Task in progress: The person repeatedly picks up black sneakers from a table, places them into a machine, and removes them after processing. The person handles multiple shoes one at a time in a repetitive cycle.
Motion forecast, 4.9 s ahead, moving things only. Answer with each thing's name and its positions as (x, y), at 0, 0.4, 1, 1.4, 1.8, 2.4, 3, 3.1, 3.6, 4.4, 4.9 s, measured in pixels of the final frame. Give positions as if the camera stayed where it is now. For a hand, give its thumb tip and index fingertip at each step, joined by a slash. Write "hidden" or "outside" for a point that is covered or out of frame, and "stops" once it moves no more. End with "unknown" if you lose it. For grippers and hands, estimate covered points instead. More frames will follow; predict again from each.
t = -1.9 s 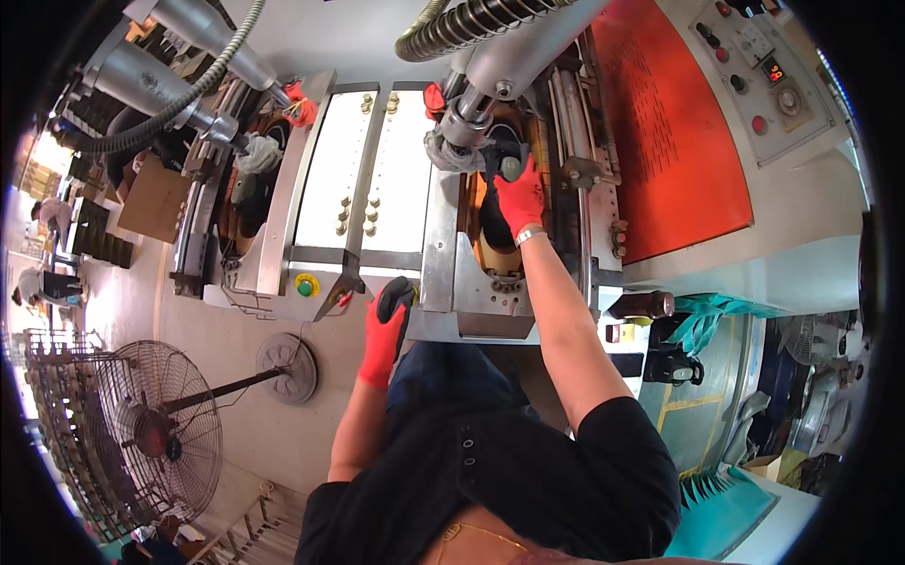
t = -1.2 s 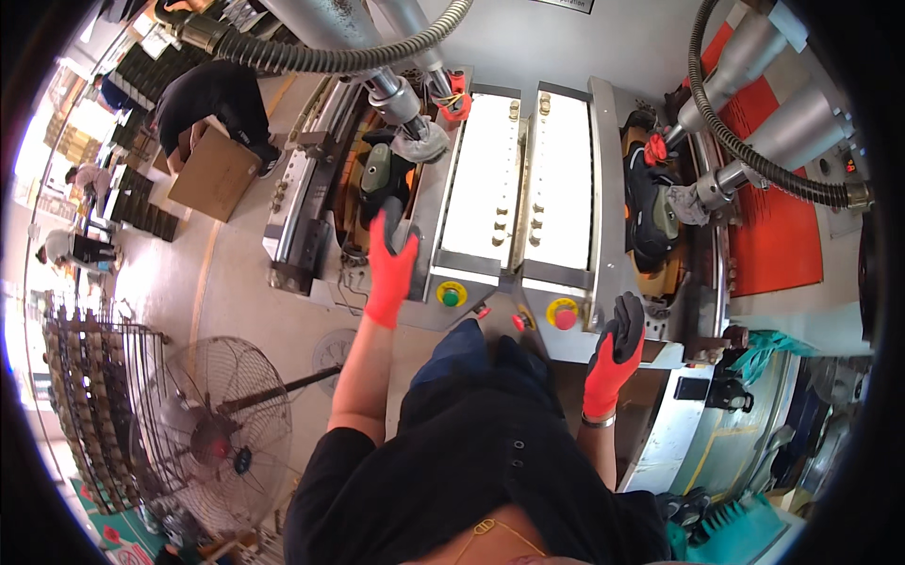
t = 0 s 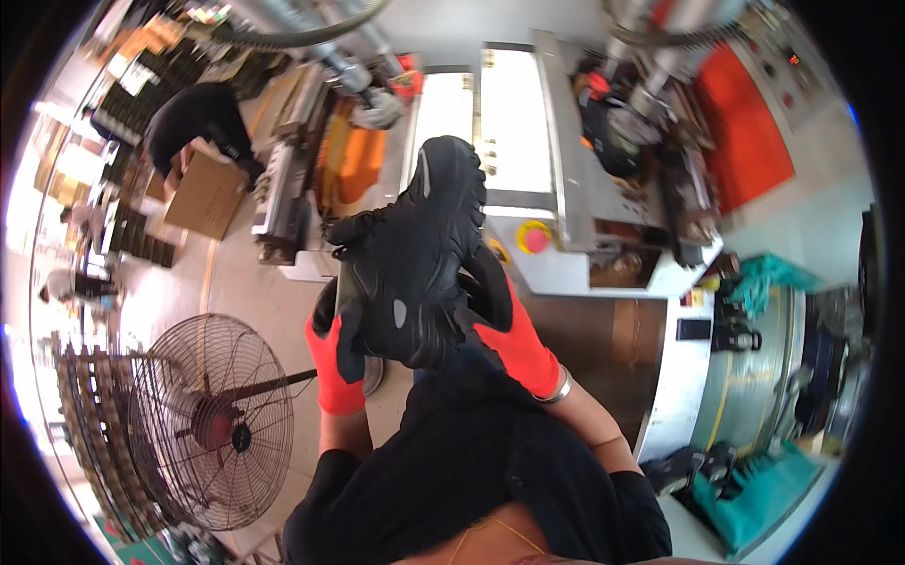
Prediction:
black sneaker on green last: (413, 254) (613, 315) (691, 399) (724, 388) (699, 402) (698, 394) (722, 398) (722, 401) (725, 403) (724, 407) (720, 415)
black sneaker on green last: (676, 469) (676, 469) (676, 469) (676, 469) (676, 469) (682, 464) (717, 437) (722, 431) (727, 433) (719, 437) (711, 443)
left hand: (348, 304)/(348, 275) (552, 368)/(538, 314) (729, 389)/(751, 362) (737, 367)/(730, 377) (709, 391)/(703, 389) (699, 406)/(708, 383) (718, 411)/(728, 387) (713, 417)/(726, 394) (716, 422)/(728, 396) (720, 419)/(726, 398) (723, 357)/(731, 329)
right hand: (464, 324)/(478, 251) (634, 394)/(676, 349) (678, 414)/(686, 395) (732, 416)/(732, 406) (708, 414)/(707, 422) (672, 470)/(680, 482) (714, 442)/(715, 458) (717, 433)/(719, 447) (741, 519)/(735, 528) (718, 432)/(720, 454) (718, 421)/(731, 433)

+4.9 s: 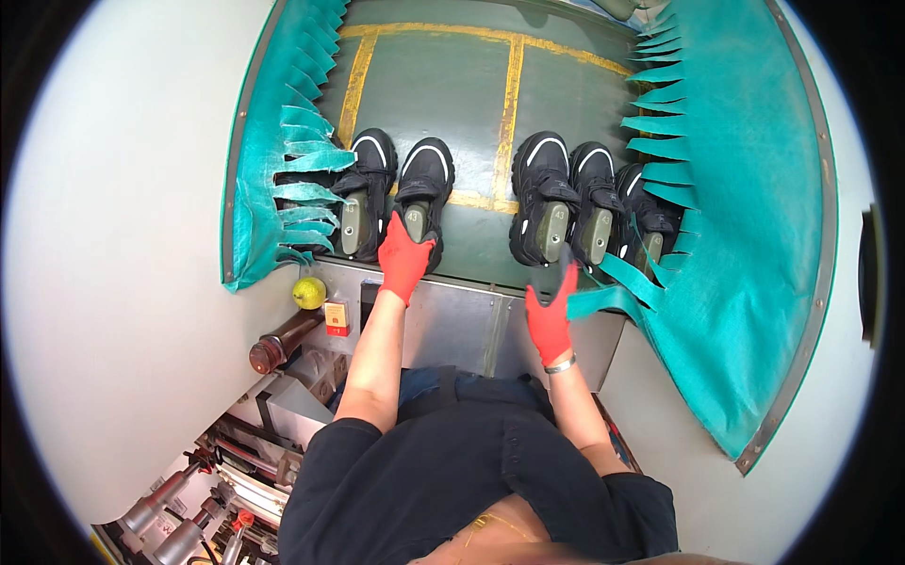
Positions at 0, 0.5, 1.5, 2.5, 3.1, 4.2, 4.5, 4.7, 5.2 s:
black sneaker on green last: (421, 198) (479, 215) (482, 322) (476, 331) (364, 540) (287, 541) (284, 531) (282, 537) (276, 544)
left hand: (432, 239)/(392, 211) (481, 278)/(457, 241) (469, 377)/(449, 337) (474, 351)/(458, 306) (385, 525)/(341, 514) (274, 532)/(264, 531) (282, 515)/(268, 521) (283, 520)/(276, 531) (287, 523)/(281, 534)
right hand: (530, 290)/(569, 259) (491, 248)/(503, 211) (490, 347)/(499, 333) (497, 332)/(512, 313) (413, 486)/(393, 471) (327, 533)/(318, 520) (322, 533)/(314, 520) (318, 531)/(309, 518) (293, 511)/(278, 501)

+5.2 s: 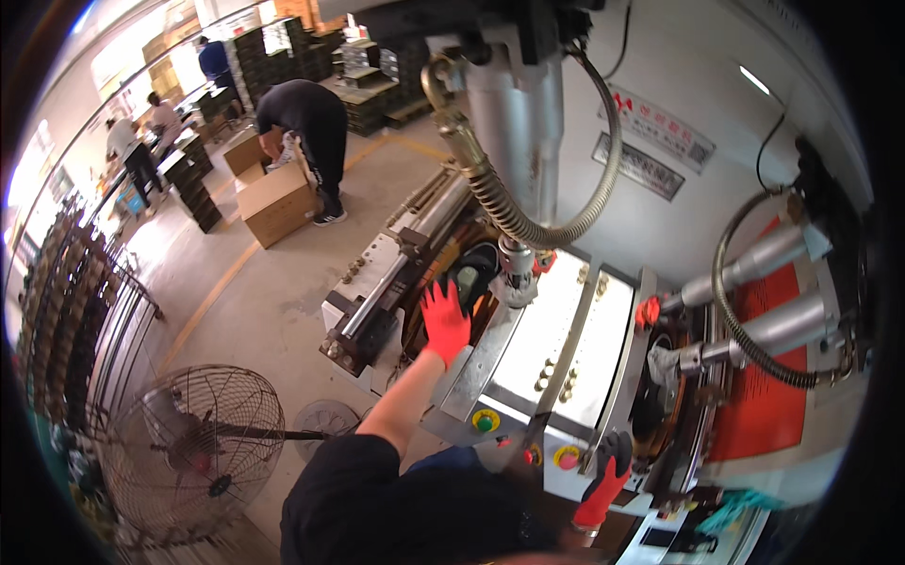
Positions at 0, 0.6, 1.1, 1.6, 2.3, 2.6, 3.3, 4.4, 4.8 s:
black sneaker on green last: (653, 393) (651, 399) (656, 398) (645, 491) outside outside outside outside outside
black sneaker on green last: (696, 540) (696, 540) (696, 540) (696, 540) (696, 540) (696, 540) (696, 540) (691, 556) outside
left hand: (467, 309)/(451, 277) (510, 434)/(509, 395) (531, 461)/(526, 430) (546, 503)/(557, 469) outside outside outside (678, 564)/(692, 541) outside
right hand: (613, 455)/(624, 434) (651, 397)/(680, 388) (686, 382)/(688, 381) (639, 537)/(667, 507) outside outside outside outside outside

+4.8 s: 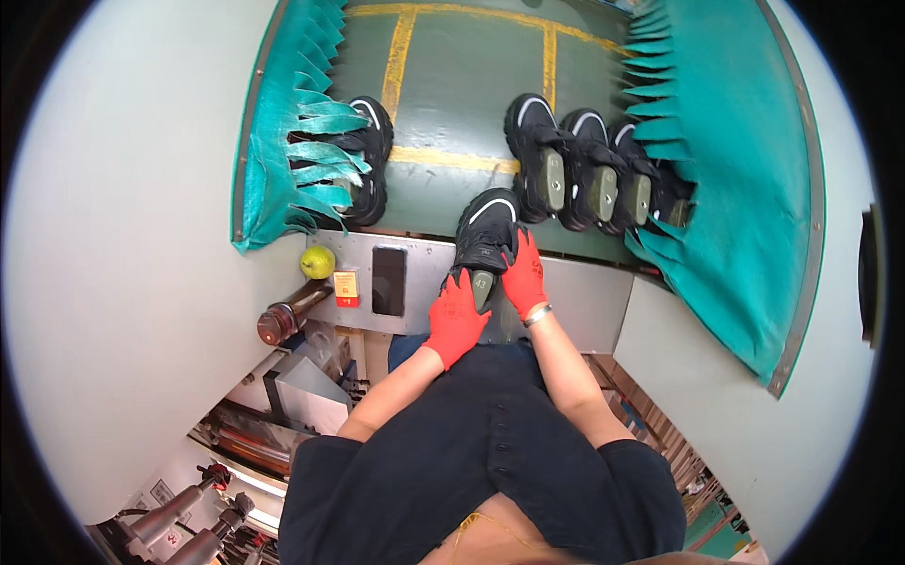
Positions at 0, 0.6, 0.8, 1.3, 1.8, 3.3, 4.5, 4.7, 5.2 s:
black sneaker on green last: (298, 537) (298, 537) (298, 537) (298, 537) (298, 537) (298, 537) (337, 561) (328, 562) (314, 536)
black sneaker on green last: (484, 247) (482, 280) (483, 280) (485, 277) (485, 273) outside outside outside (302, 522)
left hand: (485, 309)/(461, 267) (484, 286)/(460, 261) (479, 266)/(467, 247) (479, 303)/(482, 278) (497, 319)/(461, 278) outside outside outside (297, 521)/(282, 527)
right hand: (502, 251)/(518, 228) (506, 291)/(512, 290) (492, 294)/(497, 292) (482, 342)/(484, 322) (517, 324)/(528, 298) (325, 548)/(313, 541) (347, 546)/(336, 552) (344, 555)/(326, 550) (346, 539)/(324, 530)

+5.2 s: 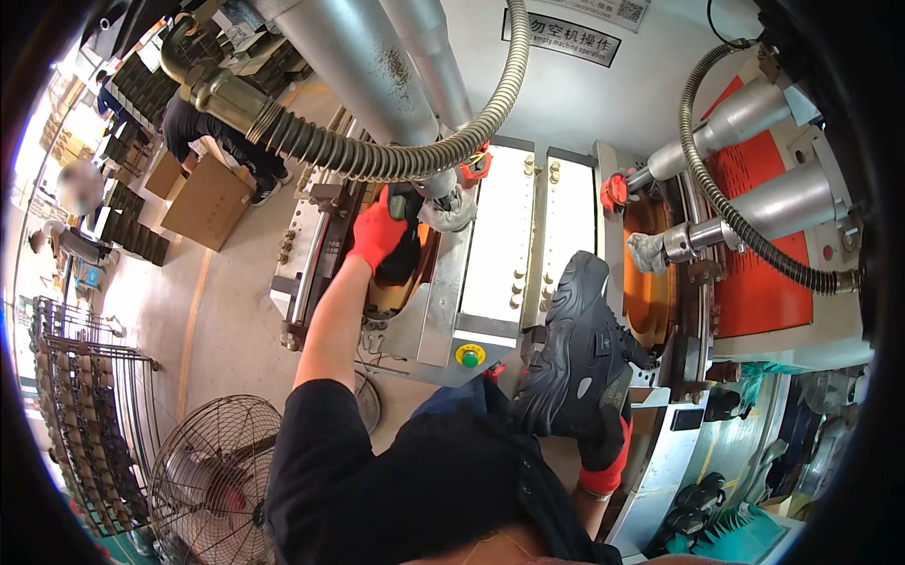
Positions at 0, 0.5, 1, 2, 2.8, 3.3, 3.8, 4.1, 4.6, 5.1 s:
black sneaker on green last: (580, 353) (550, 356) (572, 414) (672, 530) (719, 493) (706, 487) (714, 465) (729, 450) (712, 475) (708, 483)
black sneaker on green last: (728, 406) (728, 406) (728, 406) (728, 406) (728, 406) (728, 406) (725, 419) (710, 448) (699, 462) (701, 472)
left hand: (404, 222)/(386, 182) (407, 226)/(368, 198) (498, 369)/(488, 327) (654, 484)/(657, 489) (708, 453)/(699, 472) (701, 449)/(710, 432) (713, 419)/(718, 400) (694, 452)/(700, 429) (672, 472)/(687, 446) (675, 481)/(681, 466)
right hand: (593, 418)/(612, 385) (586, 412)/(593, 373) (573, 474)/(604, 434) outside/(656, 559) (713, 526)/(721, 515) (695, 500)/(696, 500) (702, 473)/(704, 481) (717, 453)/(721, 461) (700, 480)/(704, 493) (685, 473)/(697, 467)

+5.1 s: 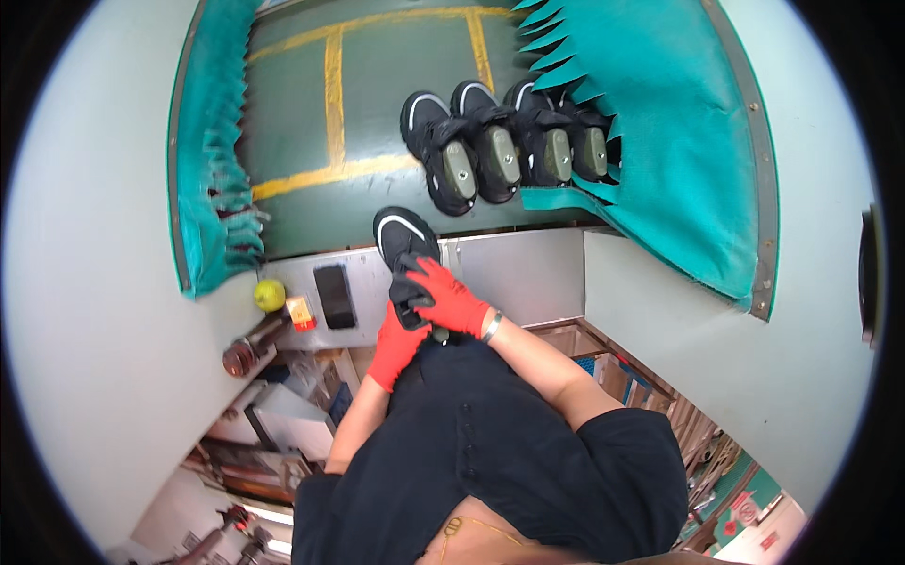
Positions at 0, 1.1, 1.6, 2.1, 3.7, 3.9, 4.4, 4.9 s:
black sneaker on green last: (412, 268) (412, 274) (431, 304) (444, 377) (248, 488) (254, 507) (256, 533) (256, 533)
left hand: (431, 322)/(409, 291) (401, 316)/(401, 288) (423, 361)/(411, 343) (419, 415)/(402, 401) (351, 544)/(340, 530) (342, 523)/(333, 516) (341, 551)/(330, 551) (326, 545)/(322, 553)
right hand: (416, 306)/(405, 266) (422, 324)/(421, 280) (463, 327)/(451, 296) (470, 338)/(443, 309) (248, 475)/(221, 463) (254, 490)/(227, 473) (304, 510)/(276, 505) (358, 554)/(330, 553)

